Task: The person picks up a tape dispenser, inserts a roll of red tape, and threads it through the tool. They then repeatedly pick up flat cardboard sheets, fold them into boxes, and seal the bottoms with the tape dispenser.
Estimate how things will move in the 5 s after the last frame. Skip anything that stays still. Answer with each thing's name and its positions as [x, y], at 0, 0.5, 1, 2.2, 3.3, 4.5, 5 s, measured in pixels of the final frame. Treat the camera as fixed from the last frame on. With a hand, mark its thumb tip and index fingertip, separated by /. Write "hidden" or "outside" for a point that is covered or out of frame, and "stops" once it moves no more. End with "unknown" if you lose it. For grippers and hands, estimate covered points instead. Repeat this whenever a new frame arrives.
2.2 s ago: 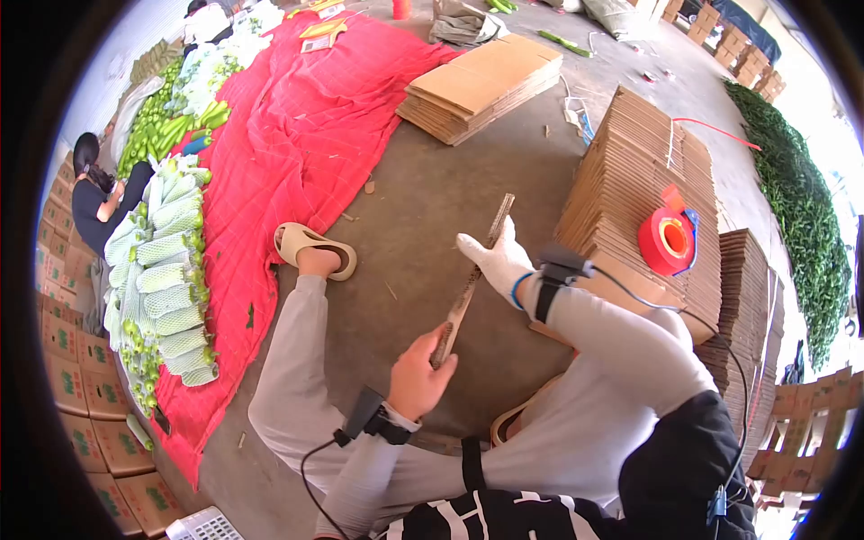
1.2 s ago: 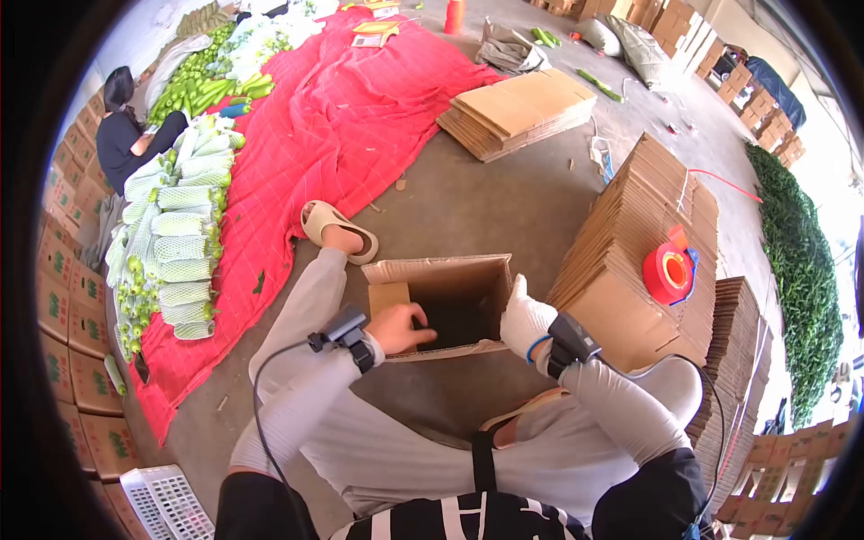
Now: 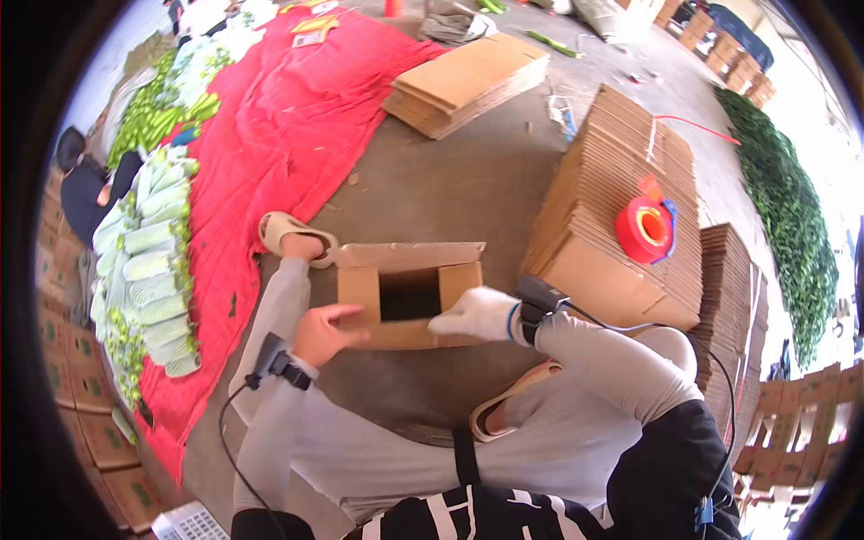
red and blue tape dispenser: [647, 228] [647, 228] [647, 228] [443, 282] [403, 299] [450, 302] [531, 338]
brown cardboard box: [410, 297] [412, 295] [416, 303] [407, 310] [375, 325] [423, 311] [442, 308]
left hand: [364, 333]/[357, 312] [355, 294]/[341, 270] [379, 298]/[363, 261] [399, 302]/[385, 266] [280, 282]/[293, 274] [387, 281]/[371, 249] [388, 278]/[377, 246]
right hand: [434, 324]/[459, 330] [414, 245]/[410, 199] [422, 328]/[409, 286] [461, 301]/[469, 252] [430, 315]/[430, 278] [466, 316]/[464, 290] [533, 352]/[531, 329]

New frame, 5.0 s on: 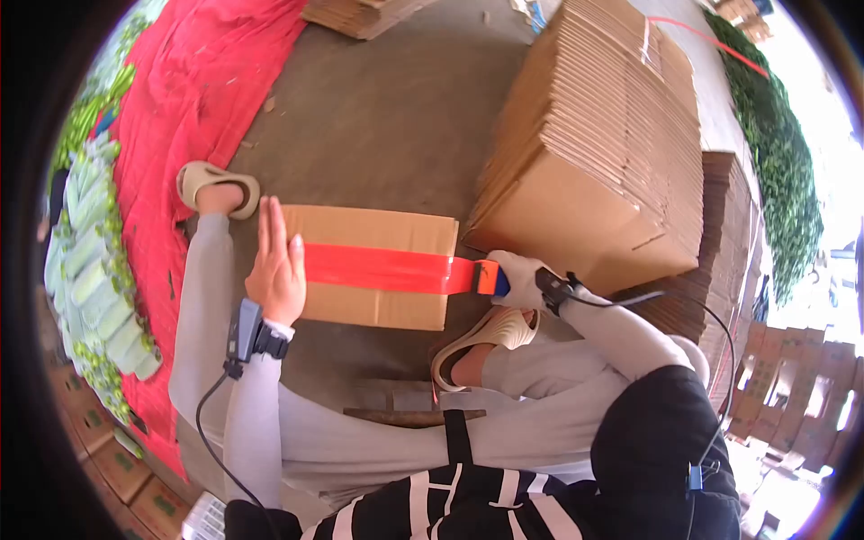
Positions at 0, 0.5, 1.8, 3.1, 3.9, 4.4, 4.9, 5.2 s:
red and blue tape dispenser: [494, 279] [463, 272] [280, 262] [663, 152] stops
brown cardboard box: [367, 267] [338, 268] [144, 187] [134, 248] stops
brown cardboard box: hidden hidden hidden [420, 324] [339, 285] [323, 279] [325, 265] [323, 261]
left hand: [294, 237]/[272, 198] [284, 235]/[280, 232] [136, 272]/[131, 255] [363, 429]/[357, 383] [234, 332]/[214, 318] [320, 366]/[303, 316] [312, 358]/[286, 323] [277, 303]/[210, 286]
right hand: [497, 296]/[494, 267] [485, 289]/[479, 261] [302, 329]/[305, 229] [465, 250]/[545, 191] [439, 263]/[450, 249] [392, 237]/[397, 230] [362, 321]/[373, 249] [360, 285]/[369, 244]

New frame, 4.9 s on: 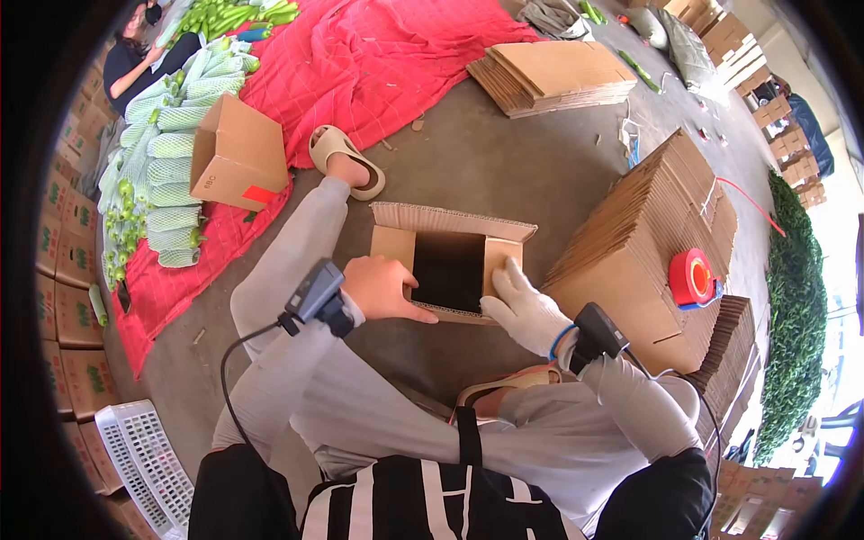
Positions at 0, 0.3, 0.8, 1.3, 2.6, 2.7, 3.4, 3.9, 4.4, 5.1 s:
red and blue tape dispenser: [694, 279] [694, 279] [694, 279] [694, 279] [487, 261] [487, 265] [469, 261] [461, 262] [440, 254] [460, 259]
brown cardboard box: [448, 265] [446, 261] [448, 269] [453, 269] [435, 271] [431, 276] [431, 276] [431, 276] [446, 280] [458, 278]
left hand: [429, 317]/[407, 286] [409, 267]/[374, 220] [430, 271]/[379, 201] [446, 288]/[451, 241] [448, 281]/[441, 240] [422, 259]/[432, 244] [415, 231]/[435, 229] [335, 209]/[334, 200] [394, 247]/[388, 242] [429, 233]/[422, 192]
right hand: [483, 308]/[501, 267] [482, 287]/[497, 263] [458, 273]/[471, 226] [460, 301]/[474, 247] [497, 294]/[513, 248] [494, 297]/[510, 249] [480, 290]/[494, 244] [476, 290]/[486, 247] [460, 279]/[467, 241] [477, 285]/[489, 256]

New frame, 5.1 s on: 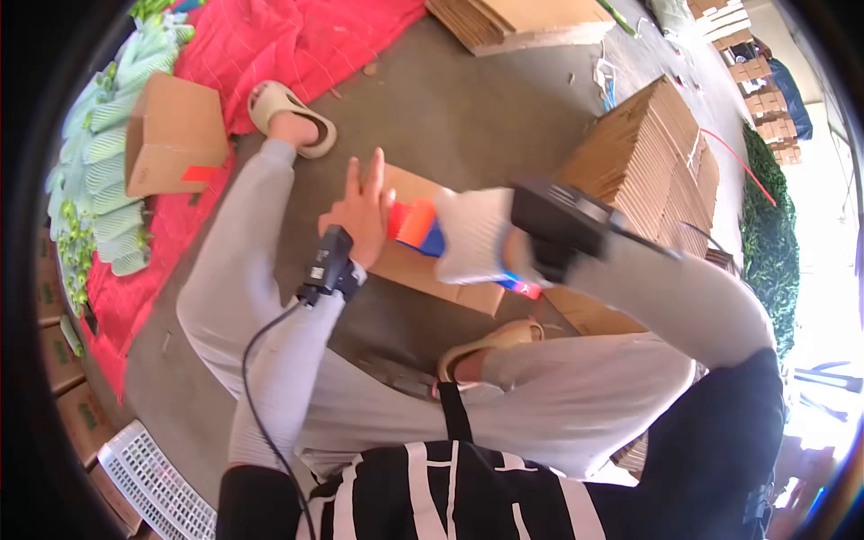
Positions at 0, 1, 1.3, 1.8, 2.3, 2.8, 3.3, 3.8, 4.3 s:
red and blue tape dispenser: [435, 234] [525, 288] [529, 299] [567, 174] [728, 254] [696, 222] stops
brown cardboard box: [429, 243] [433, 250] [441, 244] [299, 41] [315, 73] stops
brown cardboard box: hidden hidden hidden hidden [693, 293] [685, 324] [561, 351] [547, 299] [520, 312]
left hand: [391, 195]/[379, 147] [396, 194]/[367, 176] [378, 210]/[354, 181] [113, 110]/[106, 88] [614, 241]/[631, 203] [574, 273]/[592, 260] [423, 391]/[452, 353] [425, 367]/[429, 314] [411, 339]/[414, 297]
right hand: [457, 262]/[468, 223] [507, 285]/[510, 264] [489, 291]/[486, 262] [557, 220]/[582, 165] [748, 241]/[739, 234] [699, 233]/[691, 253] [578, 298]/[587, 266] [557, 229]/[576, 212] [558, 242]/[567, 231]

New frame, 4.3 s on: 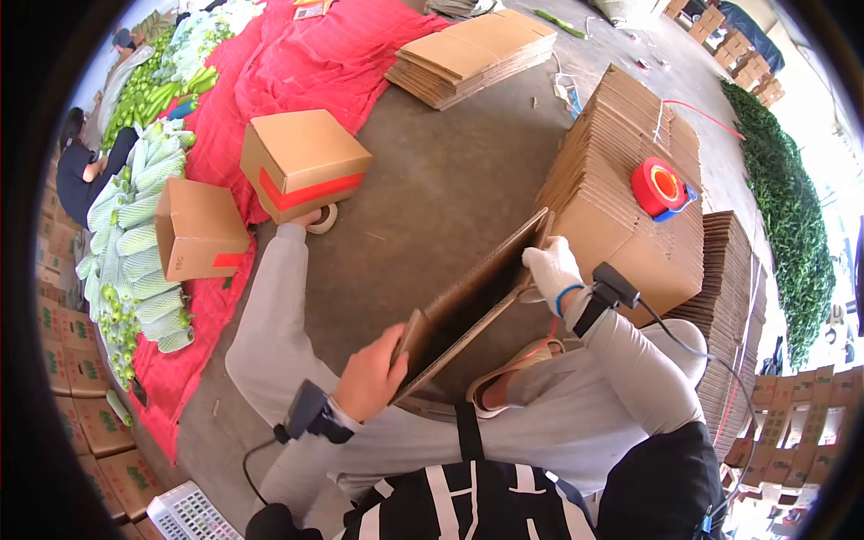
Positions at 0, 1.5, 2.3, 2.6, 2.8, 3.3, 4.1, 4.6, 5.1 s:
red and blue tape dispenser: [663, 188] [663, 188] [663, 188] [661, 190] [655, 187] [466, 266] [451, 273] [419, 273] [415, 271]
brown cardboard box: [473, 310] [447, 270] [466, 280] [457, 272] [444, 275] [424, 286] [375, 298] [375, 298] [385, 286]
left hand: [403, 356]/[402, 323] [429, 281]/[392, 235] [434, 266]/[418, 227] [435, 264]/[419, 220] [437, 266]/[420, 223] [429, 259]/[416, 224] [408, 255]/[435, 248] [357, 264]/[371, 269] [408, 252]/[384, 216]
right hand: [528, 252]/[540, 241] [500, 214]/[502, 189] [583, 209]/[580, 204] [667, 186]/[661, 189] [659, 194]/[653, 187] [483, 294]/[488, 248] [471, 297]/[474, 253] [453, 295]/[450, 255] [447, 296]/[450, 253]

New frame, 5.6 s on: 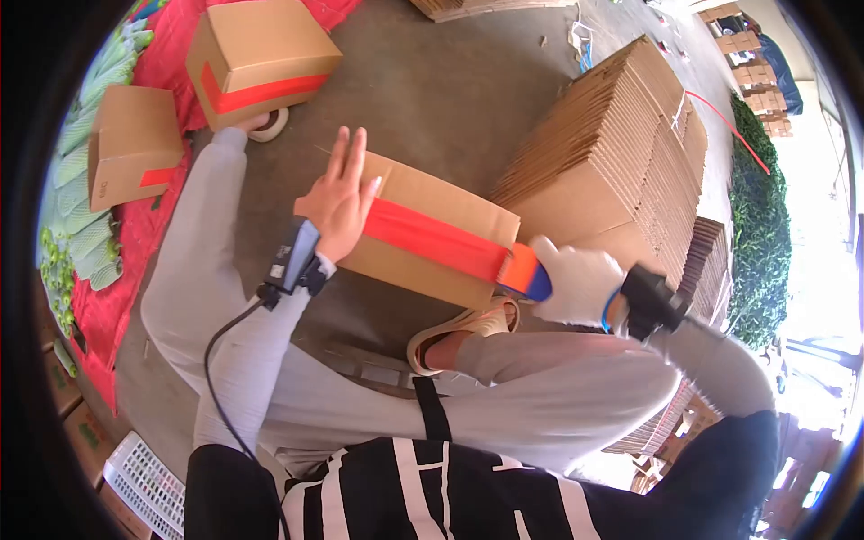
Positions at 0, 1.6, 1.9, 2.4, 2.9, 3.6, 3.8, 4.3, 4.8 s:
red and blue tape dispenser: [527, 274] [513, 197] [648, 210] [670, 174] stops
brown cardboard box: [419, 232] [277, 86] [152, 43] outside stops
brown cardboard box: hidden hidden hidden [624, 257] [603, 302] [375, 282] [379, 281] [380, 283] [390, 240]
left hand: [368, 180]/[357, 129] [379, 223]/[390, 168] [231, 73]/[235, 52] [598, 212]/[623, 172] [512, 249]/[529, 242] [306, 217]/[246, 201] [297, 222]/[240, 209] [280, 272]/[267, 228] [321, 232]/[292, 175]
right hand: [544, 303]/[546, 261] [518, 264]/[551, 185] [658, 244]/[682, 201] [700, 185]/[678, 188] [654, 271]/[643, 262] [476, 334]/[456, 301] [479, 323]/[454, 296] [490, 282]/[493, 280] [421, 243]/[467, 198]

